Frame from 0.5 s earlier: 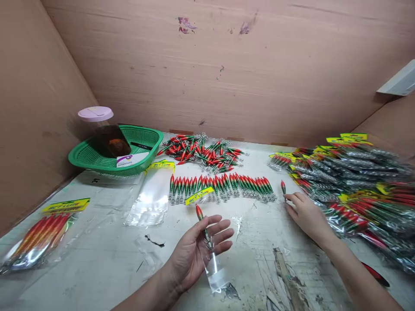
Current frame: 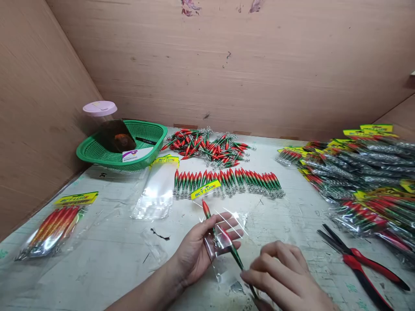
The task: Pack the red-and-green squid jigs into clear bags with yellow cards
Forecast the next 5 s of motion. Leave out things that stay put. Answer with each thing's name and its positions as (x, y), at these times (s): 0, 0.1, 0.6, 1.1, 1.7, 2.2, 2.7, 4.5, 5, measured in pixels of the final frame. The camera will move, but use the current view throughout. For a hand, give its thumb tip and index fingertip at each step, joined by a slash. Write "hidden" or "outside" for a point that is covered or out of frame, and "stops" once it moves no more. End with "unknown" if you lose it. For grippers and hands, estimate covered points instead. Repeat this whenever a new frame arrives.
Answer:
red-and-green squid jig: (210, 219) (211, 220) (209, 219) (213, 221) (206, 224) (207, 224) (208, 223) (204, 226) (204, 226)
red-and-green squid jig: (233, 251) (230, 234) (223, 221) (218, 218) (210, 221) (211, 223) (212, 222) (208, 223) (209, 223)
red-and-green squid jig: (277, 182) (277, 182) (277, 182) (277, 182) (278, 184) (262, 204) (230, 243) (216, 221) (216, 219)
red-and-green squid jig: (273, 182) (273, 182) (273, 182) (273, 182) (273, 182) (273, 182) (273, 182) (284, 186) (239, 270)
left hand: (218, 215)/(229, 217) (220, 217)/(232, 219) (216, 215)/(231, 216) (224, 227)/(236, 220) (212, 213)/(227, 210) (215, 212)/(227, 214) (216, 216)/(228, 217) (219, 219)/(225, 216) (218, 220)/(225, 216)
right hand: (249, 277)/(237, 269) (248, 269)/(235, 255) (253, 265)/(239, 250) (251, 268)/(236, 246) (283, 194)/(281, 193) unknown

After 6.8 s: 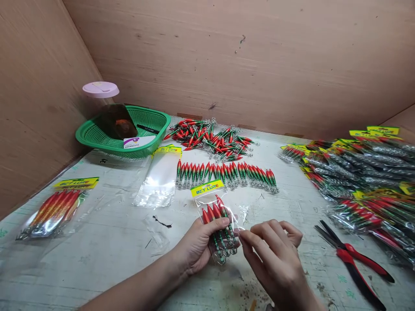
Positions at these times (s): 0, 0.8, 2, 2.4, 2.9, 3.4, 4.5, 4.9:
red-and-green squid jig: (209, 227) (207, 228) (215, 224) (212, 221) (214, 218) (211, 218) (207, 225) (207, 225)
red-and-green squid jig: (215, 224) (212, 222) (220, 219) (217, 216) (219, 214) (216, 215) (213, 219) (212, 220)
red-and-green squid jig: (220, 221) (217, 219) (227, 217) (223, 213) (225, 211) (222, 211) (219, 216) (219, 214)
red-and-green squid jig: (226, 214) (222, 212) (231, 212) (227, 207) (229, 206) (226, 205) stops
left hand: (231, 220)/(229, 216) (229, 215)/(229, 213) (228, 214)/(232, 209) (222, 207)/(231, 206) (225, 213)/(236, 214) (226, 214)/(239, 214) (230, 220)/(232, 213) (231, 220)/(232, 215)
right hand: (248, 235)/(242, 238) (249, 258)/(248, 260) (237, 244)/(237, 248) (248, 256)/(239, 249) (239, 245)/(242, 241) (245, 245)/(246, 230) (240, 234)/(241, 233) (237, 234)/(239, 236)

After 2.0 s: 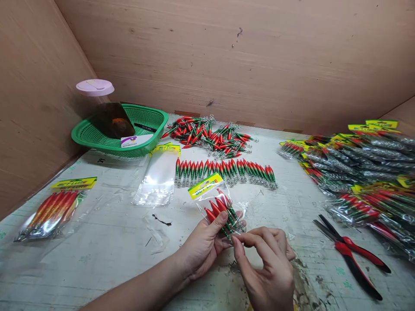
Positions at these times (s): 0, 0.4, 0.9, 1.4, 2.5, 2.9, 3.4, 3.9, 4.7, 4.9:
red-and-green squid jig: (226, 213) (222, 210) (223, 207) (220, 208) (218, 213) (218, 211) (218, 213) (221, 211) (218, 213) (217, 213)
red-and-green squid jig: (230, 208) (226, 204) (228, 203) (224, 202) (223, 205) (222, 204) (222, 207) (227, 208) (224, 207) (223, 207)
left hand: (227, 210)/(230, 205) (221, 204)/(229, 202) (224, 209)/(234, 210) (225, 210)/(238, 210) (229, 217)/(231, 209) (230, 217)/(231, 212) (228, 215)/(229, 213) (221, 207)/(234, 208) (223, 211)/(235, 207) (222, 210)/(236, 205)
right hand: (236, 240)/(236, 244) (247, 251)/(238, 244) (238, 241)/(241, 237) (244, 241)/(244, 226) (239, 230)/(240, 229) (236, 230)/(238, 232) (243, 227)/(242, 232) (250, 243)/(248, 230) (252, 242)/(251, 238) (250, 247)/(250, 238)

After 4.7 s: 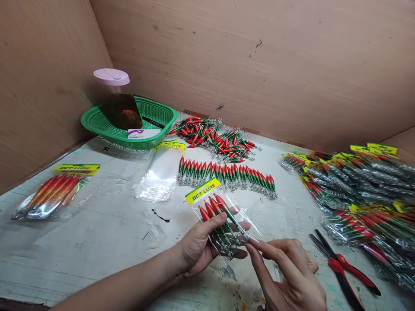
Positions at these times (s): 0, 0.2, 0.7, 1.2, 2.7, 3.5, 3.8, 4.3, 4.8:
clear bag with yellow card: (219, 221) (218, 222) (218, 220) (216, 220) (219, 222) (220, 223) (221, 224) (229, 234) (229, 231)
red-and-green squid jig: (208, 222) (207, 222) (205, 219) (205, 219) (207, 219) (207, 222) (209, 224) (219, 230) (218, 231)
red-and-green squid jig: (214, 219) (213, 218) (211, 216) (210, 216) (212, 218) (213, 221) (214, 222) (224, 230) (223, 231)
red-and-green squid jig: (220, 215) (219, 215) (217, 212) (215, 213) (218, 216) (219, 218) (220, 220) (229, 230) (228, 231)
red-and-green squid jig: (226, 210) (225, 210) (224, 210) (221, 211) (224, 214) (225, 218) (226, 219) (234, 231) (233, 232)
red-and-green squid jig: (272, 184) (272, 184) (272, 184) (272, 184) (240, 238) (235, 227) (235, 224) (239, 233) (239, 234)
left hand: (225, 213)/(236, 211) (224, 212)/(238, 209) (219, 206)/(236, 204) (219, 207)/(221, 203) (225, 210)/(226, 207) (227, 212)/(229, 212) (229, 216)/(230, 214) (230, 224)/(219, 201) (227, 263)/(242, 227)
right hand: (252, 248)/(251, 243) (250, 252)/(251, 244) (260, 246)/(262, 236) (278, 209)/(276, 205) (257, 272)/(250, 264) (254, 266)/(254, 266) (253, 262)/(256, 267) (253, 266)/(253, 272) (248, 261)/(243, 270)

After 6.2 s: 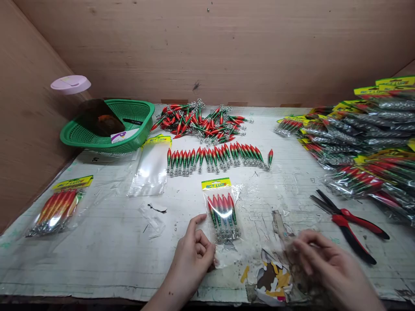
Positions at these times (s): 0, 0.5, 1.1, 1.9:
clear bag with yellow card: (222, 214) (222, 212) (225, 225) (225, 223)
red-and-green squid jig: (213, 213) (213, 212) (214, 223) (214, 221)
red-and-green squid jig: (217, 213) (218, 211) (219, 223) (220, 220)
red-and-green squid jig: (222, 212) (222, 211) (225, 223) (225, 220)
red-and-green squid jig: (227, 211) (228, 210) (231, 223) (231, 221)
red-and-green squid jig: (232, 210) (233, 210) (236, 224) (236, 221)
left hand: (215, 243)/(206, 220) (212, 249)/(225, 254) (208, 255)/(214, 263) (212, 237)/(209, 244)
right hand: (298, 241)/(300, 248) (253, 261)/(235, 251) (251, 252)/(248, 260) (247, 242)/(244, 237)

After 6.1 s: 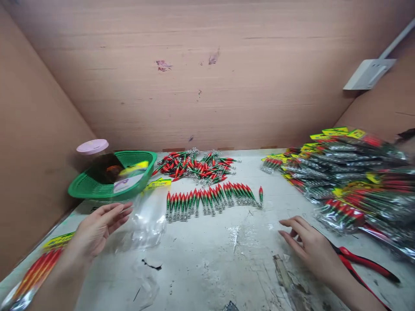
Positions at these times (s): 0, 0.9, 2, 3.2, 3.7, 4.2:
red-and-green squid jig: (261, 196) (278, 210) (211, 256) (184, 237) (182, 235) (185, 236)
clear bag with yellow card: (135, 203) (183, 227) (189, 238) (192, 249) (194, 246) (196, 245)
red-and-green squid jig: (251, 194) (251, 194) (251, 194) (251, 194) (258, 194) (212, 257)
left hand: (124, 208)/(126, 207) (192, 222)/(192, 217) (195, 224)/(200, 227) (194, 227)/(207, 228) (191, 226)/(205, 225) (196, 228)/(211, 229)
right hand: (279, 229)/(277, 225) (276, 220)/(273, 214) (226, 288)/(215, 288) (251, 230)/(244, 219) (262, 209)/(262, 208) (230, 283)/(217, 276)

